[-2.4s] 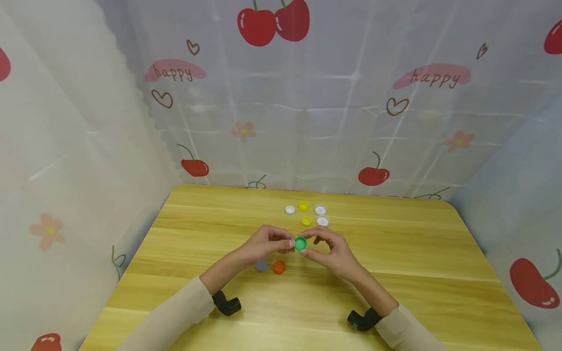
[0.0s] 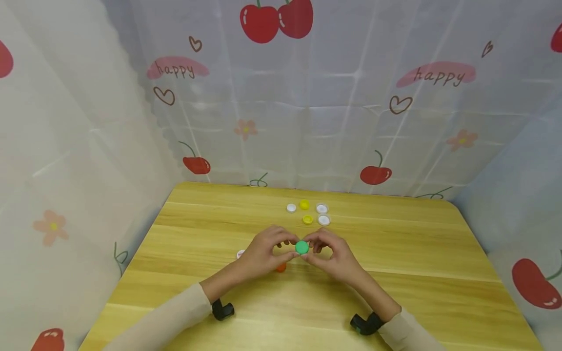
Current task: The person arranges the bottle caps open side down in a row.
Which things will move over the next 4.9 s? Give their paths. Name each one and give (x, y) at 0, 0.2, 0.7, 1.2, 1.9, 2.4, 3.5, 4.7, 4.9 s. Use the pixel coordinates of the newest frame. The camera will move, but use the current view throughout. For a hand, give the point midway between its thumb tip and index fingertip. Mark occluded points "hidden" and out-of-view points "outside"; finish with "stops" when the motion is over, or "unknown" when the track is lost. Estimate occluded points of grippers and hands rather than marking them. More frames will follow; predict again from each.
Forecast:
green bottle cap: (302, 248) (301, 253) (298, 266) stops
yellow bottle cap with printed top: (307, 219) (307, 219) (307, 219) (307, 219) (307, 219) (307, 219) (308, 221) (310, 233) (311, 236)
left hand: (301, 250) (300, 256) (299, 269) (300, 271) (298, 261) (302, 231) (309, 222) (310, 235) (311, 237)
right hand: (305, 250) (304, 257) (300, 270) (301, 272) (302, 271) (315, 234) (312, 222) (315, 235) (316, 238)

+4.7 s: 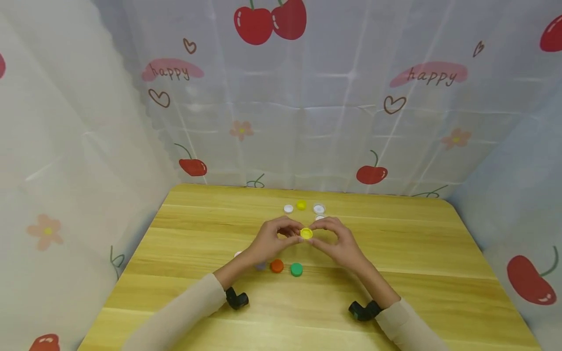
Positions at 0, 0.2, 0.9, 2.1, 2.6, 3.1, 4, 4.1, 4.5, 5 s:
yellow bottle cap with printed top: (306, 233) (308, 236) (308, 242) (304, 239) (305, 243) (308, 242) (316, 263) (317, 266) stops
left hand: (306, 235) (307, 238) (306, 241) (301, 242) (303, 245) (308, 244) (317, 265) (317, 268) (316, 273) (315, 265)
right hand: (311, 235) (312, 238) (314, 246) (309, 242) (309, 245) (312, 245) (319, 269) (319, 270) (319, 273) (320, 264)

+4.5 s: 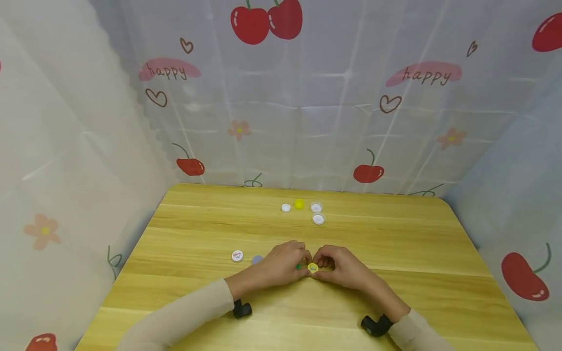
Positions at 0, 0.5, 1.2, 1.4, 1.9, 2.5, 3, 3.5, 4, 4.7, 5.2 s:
large plain white bottle cap: (318, 219) (318, 219) (318, 219) (319, 220) (319, 221) (319, 223) (315, 245) (311, 249) (310, 251) (307, 256) (301, 242)
left hand: (313, 271) (313, 263) (315, 219) (317, 221) (318, 222) (318, 223) (313, 247) (309, 250) (305, 253) (302, 258) (296, 246)
right hand: (316, 271) (317, 262) (326, 221) (324, 222) (324, 222) (324, 225) (320, 247) (317, 252) (315, 253) (312, 258) (313, 251)

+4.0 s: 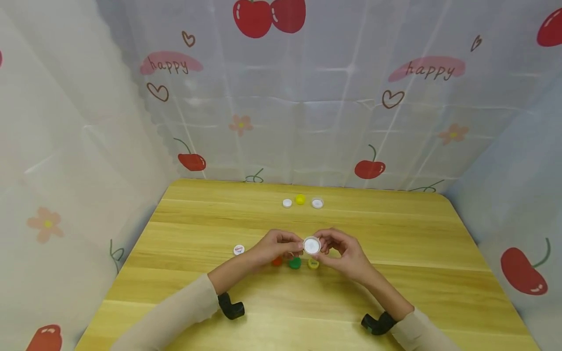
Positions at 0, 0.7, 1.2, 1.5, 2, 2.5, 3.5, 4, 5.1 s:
large plain white bottle cap: (312, 246) (309, 250) (303, 237) (304, 238) (304, 245) (311, 239) (328, 257) (336, 262) (331, 263)
left hand: (306, 248) (304, 253) (298, 241) (297, 243) (300, 247) (307, 245) (328, 260) (336, 263) (288, 212)
right hand: (317, 248) (314, 253) (315, 246) (312, 242) (309, 247) (315, 243) (331, 262) (337, 265) (314, 230)

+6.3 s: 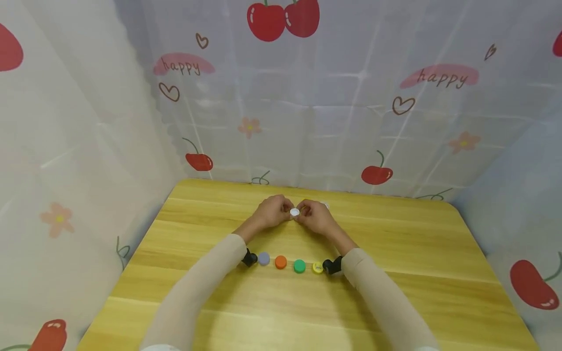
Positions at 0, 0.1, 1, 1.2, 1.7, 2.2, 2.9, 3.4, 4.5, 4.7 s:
small white bottle cap with green print: (294, 212) (295, 212) (305, 232) (308, 237) (313, 243) (312, 246) (309, 242) (310, 246) (321, 248) (334, 254)
left hand: (296, 214) (296, 214) (305, 235) (307, 240) (310, 244) (309, 246) (305, 245) (307, 249) (320, 251) (334, 256)
right hand: (298, 215) (298, 214) (310, 235) (313, 241) (318, 247) (317, 250) (314, 247) (314, 249) (324, 253) (337, 258)

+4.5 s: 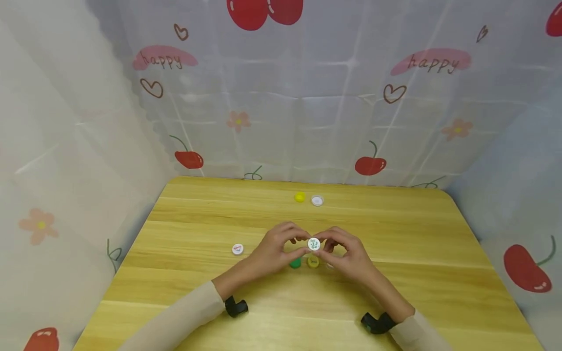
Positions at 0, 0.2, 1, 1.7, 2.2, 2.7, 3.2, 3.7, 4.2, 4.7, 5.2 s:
small white bottle cap with green print: (313, 244) (327, 249) (351, 262) stops
bright yellow bottle cap: (299, 197) (299, 197) (299, 197) (299, 197) (299, 197) (300, 198) (301, 199) (311, 201) (317, 217) (316, 221) (312, 226)
left hand: (313, 246) (327, 250) (351, 263) (316, 217) (298, 196) (302, 199) (303, 201) (312, 203) (316, 219) (312, 221) (308, 229)
right hand: (317, 248) (330, 253) (351, 265) (339, 236) (314, 201) (305, 199) (306, 201) (316, 203) (323, 220) (321, 224) (317, 229)

